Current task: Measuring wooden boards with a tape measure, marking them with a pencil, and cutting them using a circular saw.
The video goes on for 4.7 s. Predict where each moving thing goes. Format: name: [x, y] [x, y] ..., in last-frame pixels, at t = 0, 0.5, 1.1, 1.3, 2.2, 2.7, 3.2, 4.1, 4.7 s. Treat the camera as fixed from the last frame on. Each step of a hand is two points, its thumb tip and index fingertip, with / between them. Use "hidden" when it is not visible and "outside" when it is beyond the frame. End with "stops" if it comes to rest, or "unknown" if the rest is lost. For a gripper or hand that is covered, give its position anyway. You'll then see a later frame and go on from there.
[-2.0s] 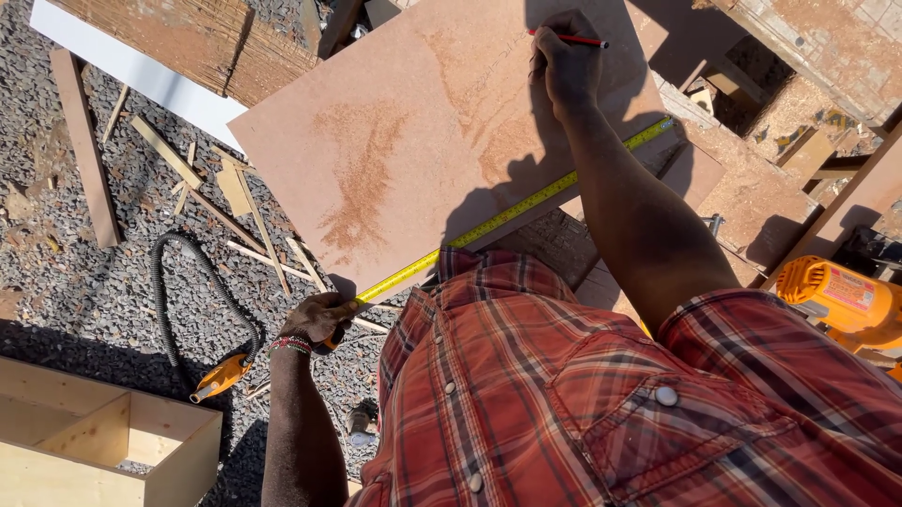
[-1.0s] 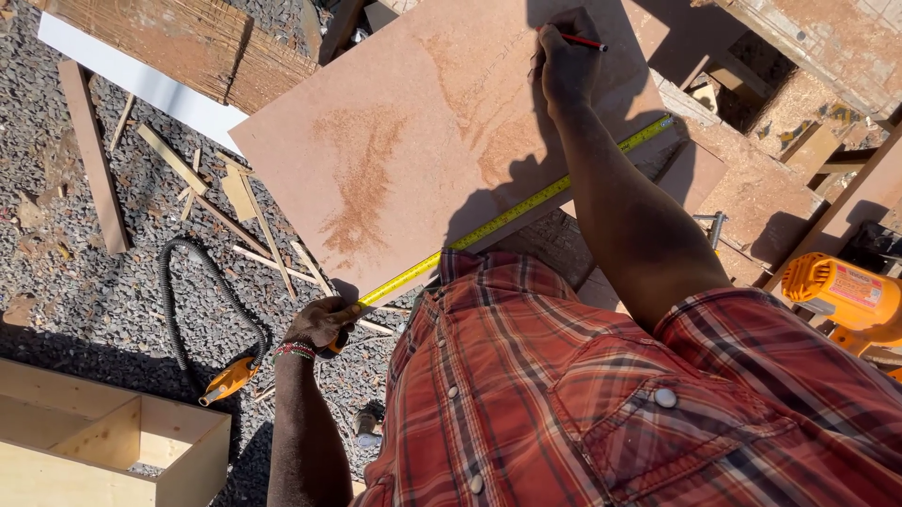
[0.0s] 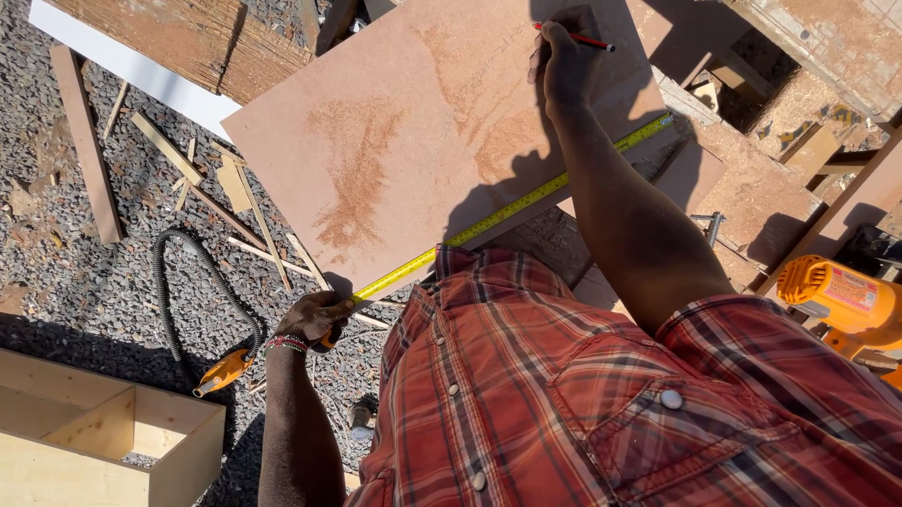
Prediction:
red pencil: [578, 38] [505, 106] [484, 156] [490, 136] [535, 36] outside [471, 124] [461, 178] [464, 177]
right hand: [545, 24]/[548, 31] [481, 105]/[479, 102] [462, 156]/[464, 149] [470, 137]/[474, 131] unknown

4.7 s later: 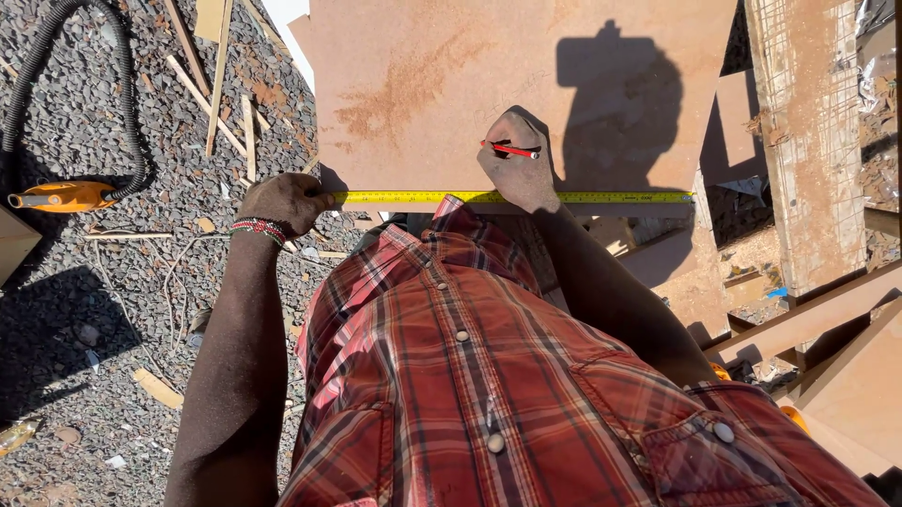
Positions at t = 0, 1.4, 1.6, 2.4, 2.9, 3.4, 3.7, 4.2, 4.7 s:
red pencil: [512, 149] [543, 123] stops
right hand: [490, 147]/[490, 140] [521, 118]/[525, 115] [520, 120]/[524, 115] [515, 109]/[522, 110] stops

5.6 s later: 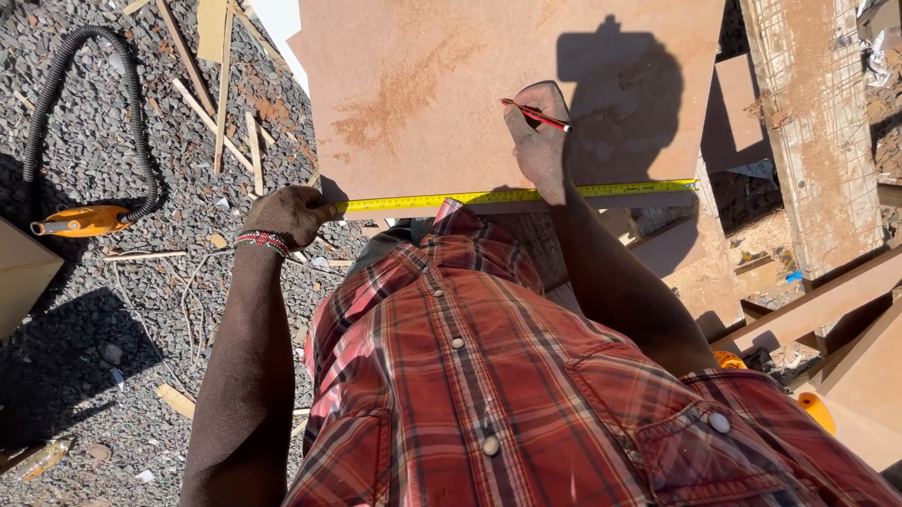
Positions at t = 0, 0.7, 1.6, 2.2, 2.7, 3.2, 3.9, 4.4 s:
red pencil: [537, 115] [544, 115] [545, 117] [496, 230] [464, 254] [495, 250] [503, 255] [508, 254]
left hand: [339, 210]/[315, 226] [334, 209]/[319, 223] [339, 210]/[312, 226] [341, 206]/[327, 215] [343, 202]/[330, 209] [331, 209]/[320, 215] [339, 210]/[320, 215] [339, 210]/[328, 212]
right hand: [509, 105]/[515, 107] [514, 106]/[517, 107] [515, 108]/[519, 109] [463, 212]/[451, 213] [437, 259]/[429, 247] [461, 242]/[457, 228] [470, 242]/[463, 230] [475, 241]/[468, 232]

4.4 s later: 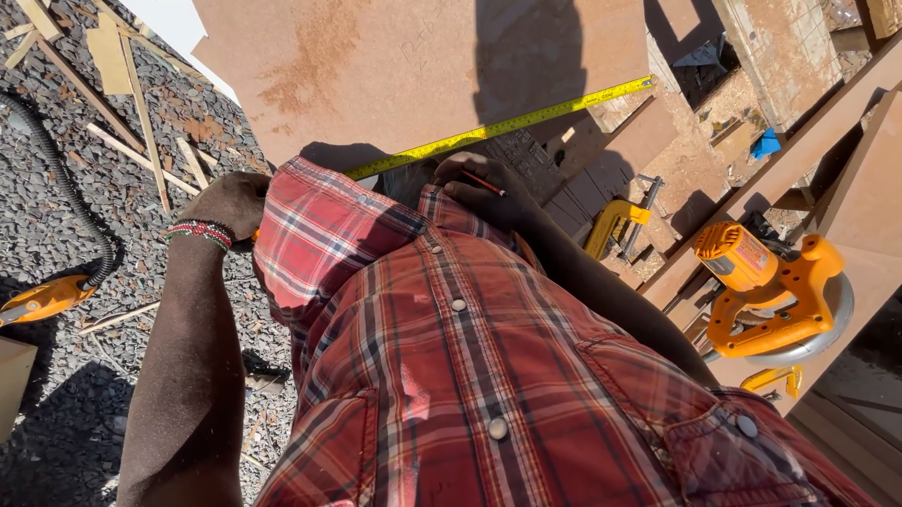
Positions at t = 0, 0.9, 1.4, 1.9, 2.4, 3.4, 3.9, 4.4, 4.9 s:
red pencil: [482, 182] [593, 141] [605, 145] [677, 95] [670, 99] [655, 123] [546, 147] [523, 150] [493, 156]
left hand: [299, 193]/[288, 201] [285, 201]/[275, 216] [296, 199]/[286, 214] [295, 197]/[284, 210] [280, 200]/[277, 214] [296, 194]/[284, 210] [296, 190]/[285, 208] [292, 190]/[279, 218] [292, 189]/[276, 216]
right hand: [445, 178]/[436, 171] [568, 129]/[567, 108] [594, 112]/[572, 107] [647, 85]/[648, 88] [643, 90]/[642, 89] [629, 116]/[628, 114] [525, 144]/[523, 138] [502, 141]/[499, 140] [471, 147]/[468, 144]

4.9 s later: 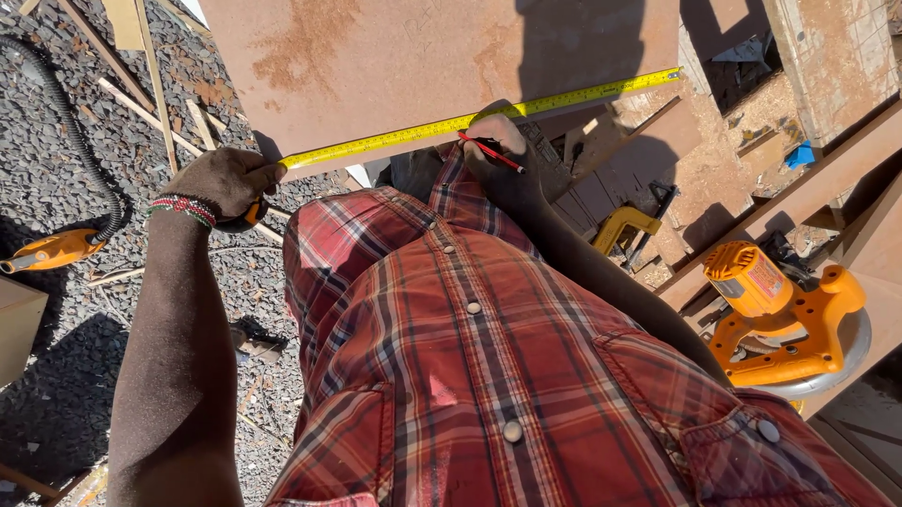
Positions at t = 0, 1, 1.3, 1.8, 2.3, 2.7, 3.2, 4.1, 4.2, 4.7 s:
red pencil: [492, 154] [487, 151] [507, 148] [489, 186] [458, 209] [466, 197] [499, 148] [420, 160] [413, 161] [407, 160]
yellow tape measure: [465, 123] [465, 122] [467, 119] [470, 118] [475, 121] [472, 115] [490, 99] [493, 97] [493, 97] [487, 102]
large brown wooden board: [445, 25] [445, 25] [445, 25] [445, 25] [445, 25] [445, 25] [464, 30] [476, 17] stops
left hand: [283, 168]/[265, 195] [284, 171]/[278, 187] [286, 169]/[280, 186] [288, 167]/[281, 186] [291, 169]/[282, 188] [288, 170]/[283, 184] [307, 148]/[281, 177] [299, 155]/[298, 167] stops
right hand: [469, 142]/[466, 138] [467, 138]/[463, 130] [474, 157]/[472, 152] [458, 166]/[450, 157] [431, 197]/[425, 195] [444, 163]/[429, 179] [474, 129]/[477, 128] [400, 148]/[400, 136] [389, 149]/[392, 135] [377, 146]/[381, 134]

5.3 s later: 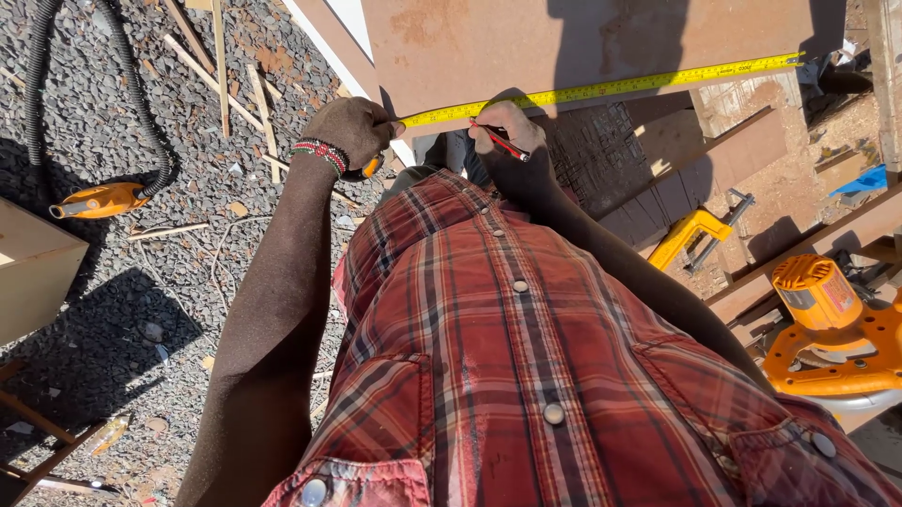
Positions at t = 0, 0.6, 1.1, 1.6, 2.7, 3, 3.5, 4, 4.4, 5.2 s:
red pencil: [500, 141] [493, 143] [483, 142] [485, 140] [508, 149] [519, 175] [517, 190] [520, 190] [529, 167] [489, 126]
left hand: [393, 134]/[390, 136] [393, 134]/[389, 137] [397, 135]/[389, 136] [396, 135]/[390, 141] [402, 131]/[392, 134] [399, 135]/[390, 135] [400, 135]/[388, 146] [406, 135]/[394, 142] [410, 125]/[391, 134] [412, 122]/[383, 143]
right hand: [480, 125]/[480, 117] [472, 141]/[469, 133] [455, 131]/[463, 120] [458, 130]/[464, 120] [472, 145]/[472, 136] [493, 176]/[490, 170] [496, 190]/[494, 183] [503, 193]/[503, 193] [505, 166]/[497, 160] [462, 124]/[463, 124]

